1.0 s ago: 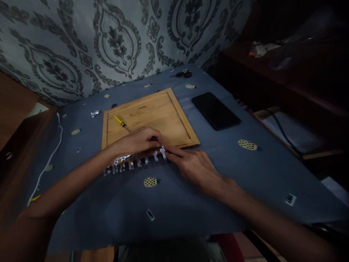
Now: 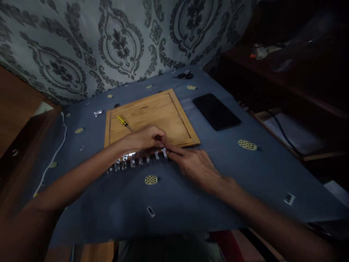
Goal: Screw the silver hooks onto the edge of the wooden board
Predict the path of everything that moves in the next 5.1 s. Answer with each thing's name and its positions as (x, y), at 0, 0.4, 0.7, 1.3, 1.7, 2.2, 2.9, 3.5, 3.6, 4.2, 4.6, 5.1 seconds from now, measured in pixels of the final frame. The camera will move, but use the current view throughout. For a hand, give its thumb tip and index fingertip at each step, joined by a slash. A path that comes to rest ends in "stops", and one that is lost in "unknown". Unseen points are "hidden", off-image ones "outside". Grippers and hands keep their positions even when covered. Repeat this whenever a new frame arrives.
yellow-handled screwdriver: (124, 123) (124, 123) (126, 126) (133, 131) (144, 141) (144, 142) (147, 139) (160, 127) (164, 126) (160, 136) (160, 135) (159, 138)
left hand: (163, 147)/(162, 148) (141, 132)/(142, 132) (119, 126)/(127, 120) (131, 133)/(132, 132) (147, 143)/(143, 141) (146, 144)/(142, 144) (154, 138)/(149, 136) (174, 109)/(170, 106) (176, 113)/(173, 113) (157, 128)/(161, 128) (167, 127)/(156, 126) (166, 130)/(158, 128)

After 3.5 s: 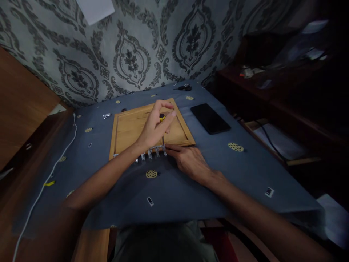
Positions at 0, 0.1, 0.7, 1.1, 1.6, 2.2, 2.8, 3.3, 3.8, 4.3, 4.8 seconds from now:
yellow-handled screwdriver: (162, 125) (166, 125) (161, 134) (161, 135) (160, 138) (158, 140) (159, 138) (159, 138) (161, 135) (161, 135) (164, 135)
left hand: (174, 112)/(171, 109) (175, 115)/(173, 115) (160, 127)/(163, 127) (168, 126)/(159, 126) (167, 128)/(161, 127) (165, 126)/(156, 126) (161, 125)/(159, 126) (160, 126)/(158, 127) (164, 126)/(156, 124) (159, 125)/(159, 125) (169, 108)/(168, 113)

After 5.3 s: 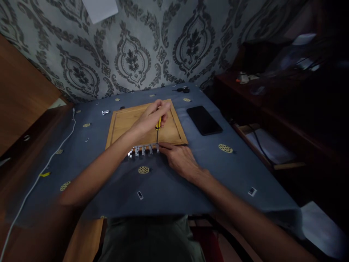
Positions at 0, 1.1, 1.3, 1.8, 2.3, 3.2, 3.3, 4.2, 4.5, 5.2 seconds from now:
yellow-handled screwdriver: (158, 125) (155, 128) (155, 131) (155, 130) (144, 130) (155, 134) (156, 135) (156, 134) (157, 136) (156, 133)
left hand: (170, 104)/(169, 110) (165, 100)/(167, 109) (165, 101)/(166, 109) (168, 99)/(171, 109) (144, 97)/(148, 106) (165, 109)/(167, 113) (166, 112)/(169, 114) (170, 105)/(171, 112) (172, 110)/(159, 121) (160, 123)/(160, 120)

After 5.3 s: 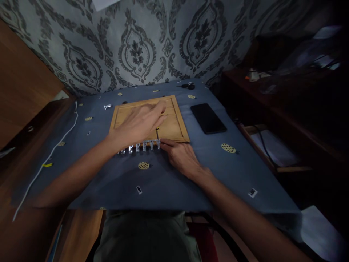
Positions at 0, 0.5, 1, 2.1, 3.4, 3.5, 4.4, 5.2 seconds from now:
silver hook rail: (134, 147) (140, 147) (142, 148) (137, 146) (140, 147) (136, 146) (138, 146) (140, 146)
left hand: (163, 116)/(162, 114) (160, 96)/(161, 102) (164, 96)/(165, 103) (168, 93)/(171, 107) (168, 86)/(169, 106) (172, 90)/(172, 109) (172, 91)/(172, 107) (171, 96)/(170, 108)

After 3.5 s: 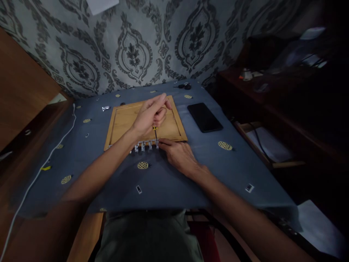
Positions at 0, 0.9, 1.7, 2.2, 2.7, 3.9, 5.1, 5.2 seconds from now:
yellow-handled screwdriver: (155, 127) (156, 126) (157, 125) (158, 128) (163, 127) (159, 125) stops
left hand: (168, 90)/(168, 109) (168, 92)/(169, 107) (167, 96)/(167, 108) (166, 94)/(164, 109) (178, 97)/(172, 112) (167, 89)/(165, 109) (160, 82)/(164, 113) (165, 83)/(163, 116)

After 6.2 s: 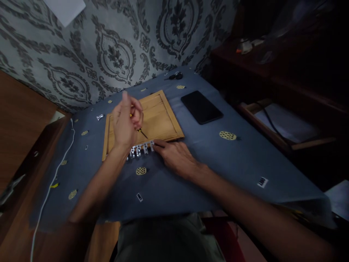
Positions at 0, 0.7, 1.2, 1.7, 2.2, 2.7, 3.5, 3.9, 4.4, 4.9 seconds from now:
yellow-handled screwdriver: (139, 129) (141, 132) (143, 133) (145, 134) (142, 133) (102, 148) (119, 144) stops
silver hook rail: (133, 150) (137, 150) (138, 150) (138, 150) (136, 152) (137, 148) (121, 154) (120, 153) stops
left hand: (122, 82)/(139, 110) (122, 90)/(140, 114) (129, 92)/(143, 116) (135, 92)/(148, 117) (136, 95)/(144, 117) (145, 146)/(140, 144) (154, 151)/(150, 146) stops
right hand: (162, 152)/(151, 148) (163, 152)/(152, 149) (164, 152)/(152, 148) (164, 152)/(151, 148) (164, 152)/(152, 148) (166, 152)/(152, 149) (166, 150)/(153, 148) (166, 147)/(153, 145) (166, 149)/(157, 151) (164, 152)/(156, 151)

